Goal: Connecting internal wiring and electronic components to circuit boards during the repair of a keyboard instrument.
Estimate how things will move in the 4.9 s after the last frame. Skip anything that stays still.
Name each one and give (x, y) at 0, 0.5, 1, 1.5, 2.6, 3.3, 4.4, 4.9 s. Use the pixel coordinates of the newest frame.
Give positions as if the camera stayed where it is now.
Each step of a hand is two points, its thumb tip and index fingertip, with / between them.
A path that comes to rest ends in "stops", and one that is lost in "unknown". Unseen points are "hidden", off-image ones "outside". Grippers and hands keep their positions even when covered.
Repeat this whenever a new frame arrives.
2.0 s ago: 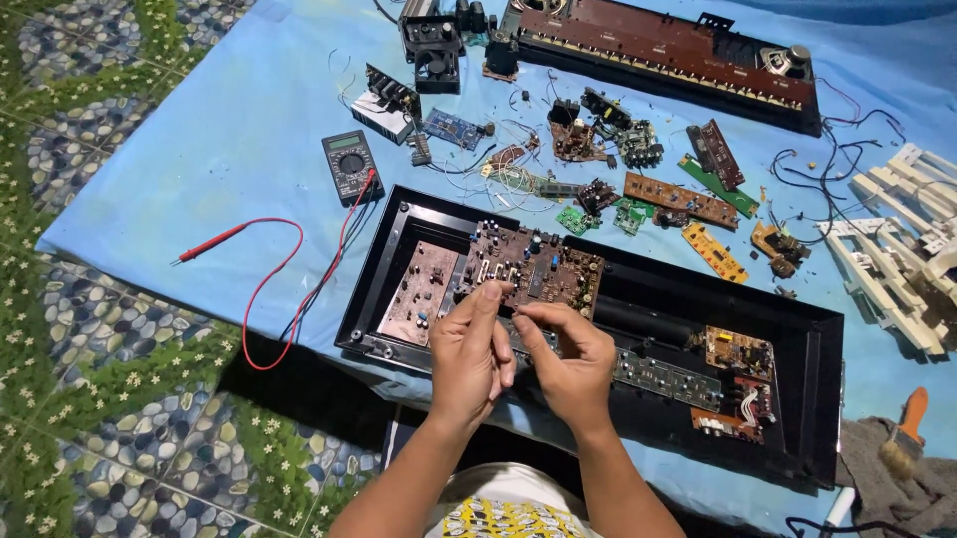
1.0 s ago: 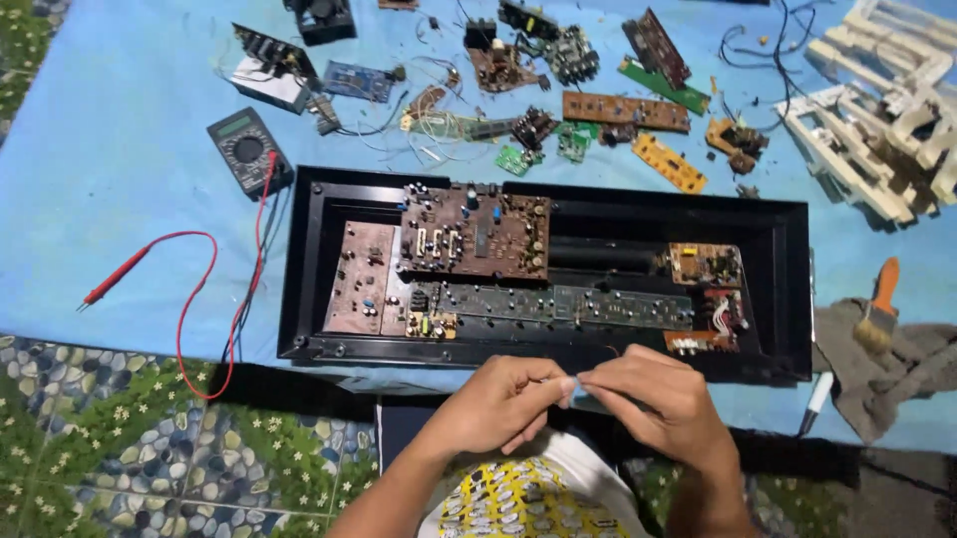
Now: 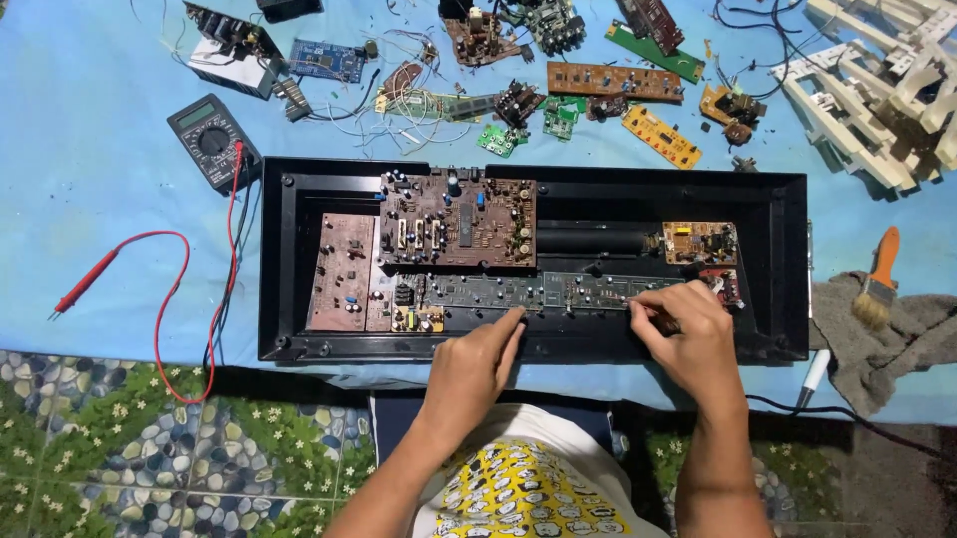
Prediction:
thin red wire: (580, 303) (588, 302) (587, 302) (585, 301) (583, 311) (566, 325) (579, 297) (562, 295)
left hand: (517, 330)/(523, 314) (538, 336)/(541, 318) (540, 337)/(543, 318) (542, 336)/(545, 319) (528, 356)/(538, 343) (493, 375)/(499, 356) (562, 331)/(566, 324) (530, 319)/(533, 304)
right hand: (634, 304)/(635, 302) (633, 303)/(633, 301) (630, 304)/(626, 303) (621, 300)/(617, 297) (642, 317)/(611, 300) (591, 315)/(583, 299) (608, 287)/(599, 289) (601, 295)/(598, 290)

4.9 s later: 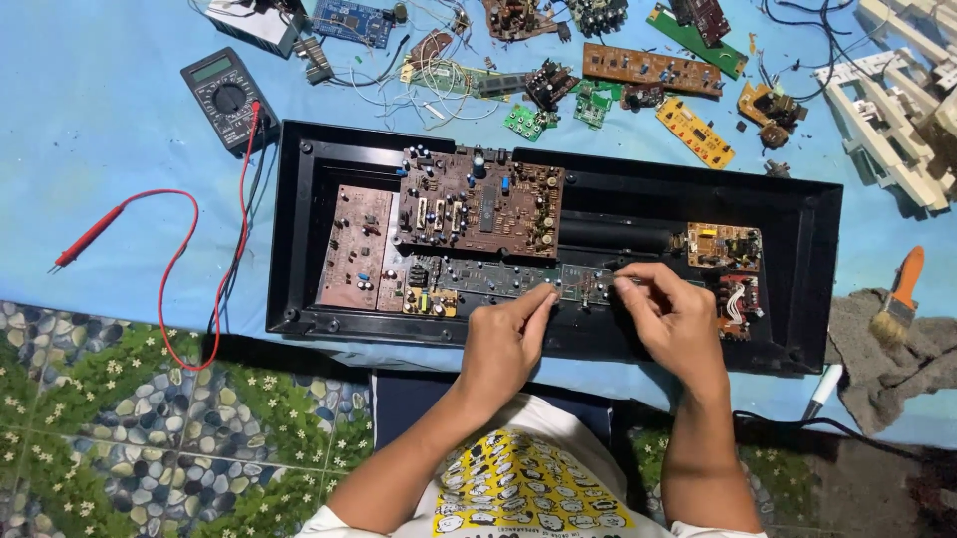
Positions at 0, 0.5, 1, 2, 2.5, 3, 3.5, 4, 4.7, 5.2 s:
thin red wire: (583, 279) (556, 297) (558, 299) (530, 290) (526, 289) (529, 288) (553, 304) (580, 288) (606, 307) (559, 303)
left hand: (550, 303)/(554, 288) (540, 306)/(548, 293) (526, 315)/(533, 303) (513, 318)/(515, 300) (514, 316)/(507, 298) (516, 317)/(510, 295) (541, 313)/(548, 300) (526, 306)/(536, 294) (487, 306)/(496, 283) (536, 321)/(553, 314)
right hand: (622, 283)/(620, 277) (572, 299)/(570, 294) (599, 300)/(597, 298) (553, 283)/(554, 281) (546, 283)/(548, 283) (549, 285)/(550, 283) (570, 306)/(567, 303) (635, 287)/(634, 283) (662, 297)/(666, 289) (583, 315)/(593, 289)

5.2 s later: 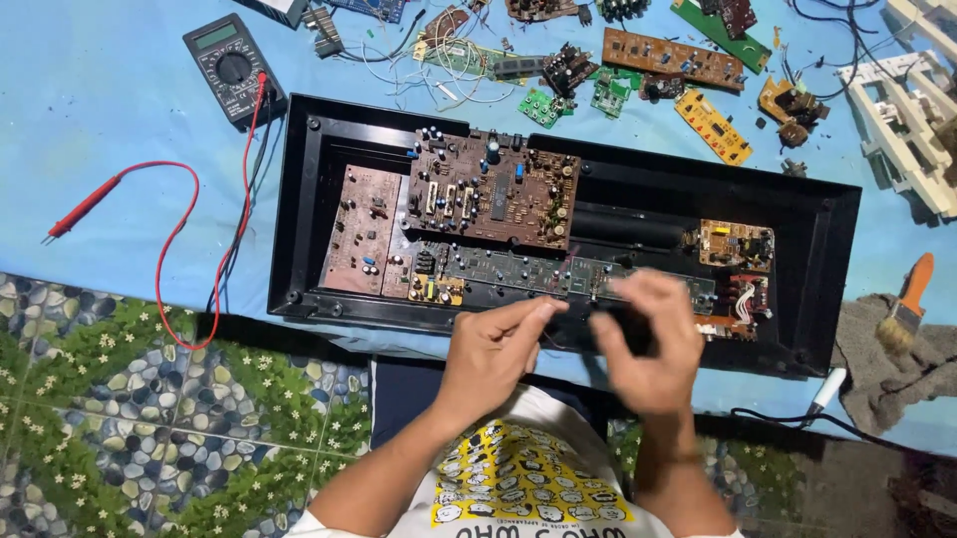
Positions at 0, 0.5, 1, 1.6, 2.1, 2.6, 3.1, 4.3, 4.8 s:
thin red wire: (570, 296) (539, 283) (534, 281) (574, 311) (565, 305) (593, 310) (587, 311) (590, 297) (590, 291)
left hand: (546, 313)/(563, 307) (538, 303)/(560, 294) (569, 329)/(577, 288) (556, 314)/(567, 301) (551, 315)/(566, 291) (583, 327)/(594, 314) (582, 316)/(587, 319) (579, 314)/(584, 300) (580, 310)/(584, 295)
right hand: (594, 308)/(606, 283) (562, 321)/(559, 316) (586, 326)/(586, 309) (598, 313)/(595, 312) (609, 309)/(604, 309) (601, 312)/(598, 312) (591, 310)/(590, 312) (592, 303)/(599, 300) (591, 298)/(597, 293)

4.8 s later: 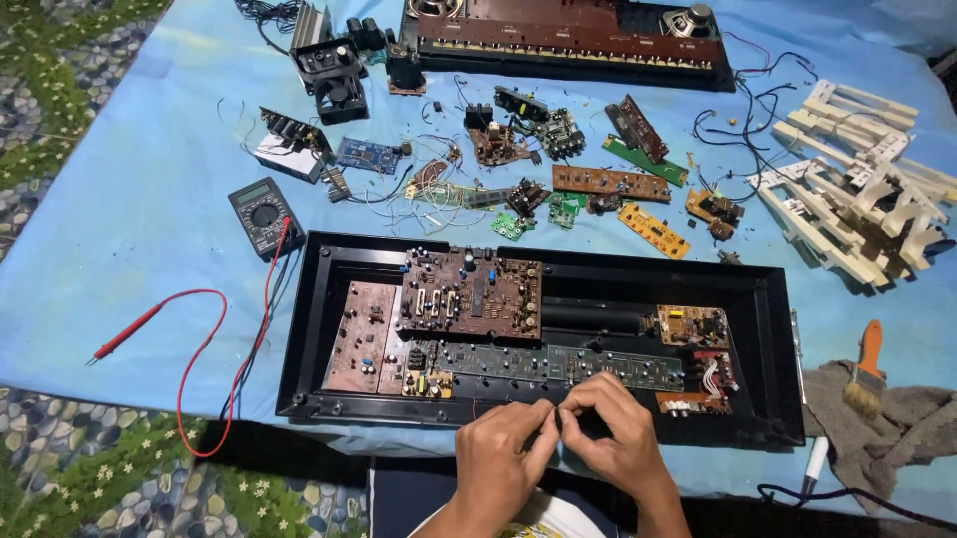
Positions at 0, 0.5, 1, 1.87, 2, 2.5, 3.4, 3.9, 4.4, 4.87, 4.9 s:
left hand: (549, 421)/(549, 408) (550, 429)/(555, 415) (538, 429)/(548, 407) (535, 431)/(548, 406) (531, 424)/(545, 402) stops

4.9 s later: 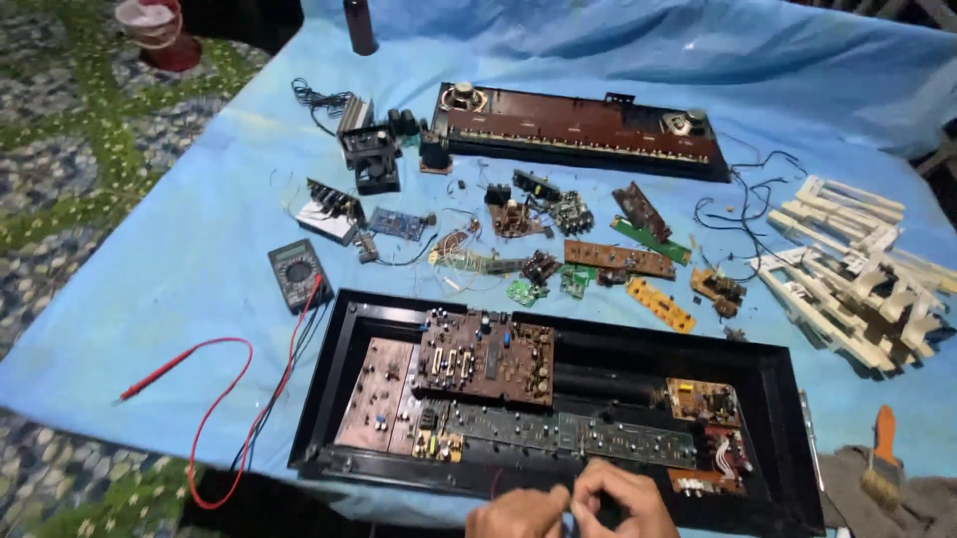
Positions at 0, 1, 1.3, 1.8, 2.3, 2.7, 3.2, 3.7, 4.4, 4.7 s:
thin red wire: (568, 498) (565, 479) (561, 489) (561, 490) (559, 500) (548, 515) (532, 536) outside (552, 526) (537, 524)
left hand: (546, 504)/(557, 502) (545, 503)/(556, 495) (540, 499)/(548, 501) (543, 513)/(554, 494) (539, 511)/(541, 513) (528, 503)/(545, 492) (545, 479)/(559, 475) (545, 483)/(555, 473) (551, 514)/(561, 492) (526, 492)/(532, 470)
right hand: (576, 512)/(584, 513) (576, 496)/(578, 491) (572, 504)/(575, 503) (571, 509)/(573, 505) (574, 525)/(577, 534) outside outside/(543, 521) outside outside (559, 537)/(555, 517)

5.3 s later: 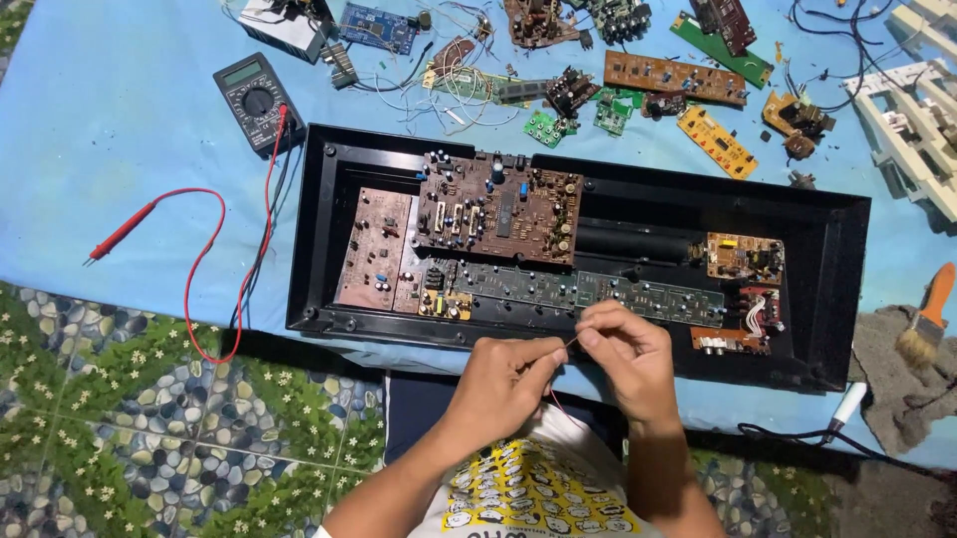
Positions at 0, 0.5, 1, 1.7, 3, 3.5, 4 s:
thin red wire: (559, 359) (565, 363) (568, 355) (561, 334) (576, 325) stops
left hand: (556, 359)/(567, 364) (564, 373)/(575, 383) (560, 364)/(576, 371) (540, 349)/(546, 330) (564, 337)/(573, 326) (565, 336)/(574, 313) (567, 336)/(572, 341)
right hand: (582, 341)/(580, 332) (596, 355)/(593, 320) (604, 342)/(602, 333) (595, 346)/(596, 337) (582, 337)/(588, 325) stops

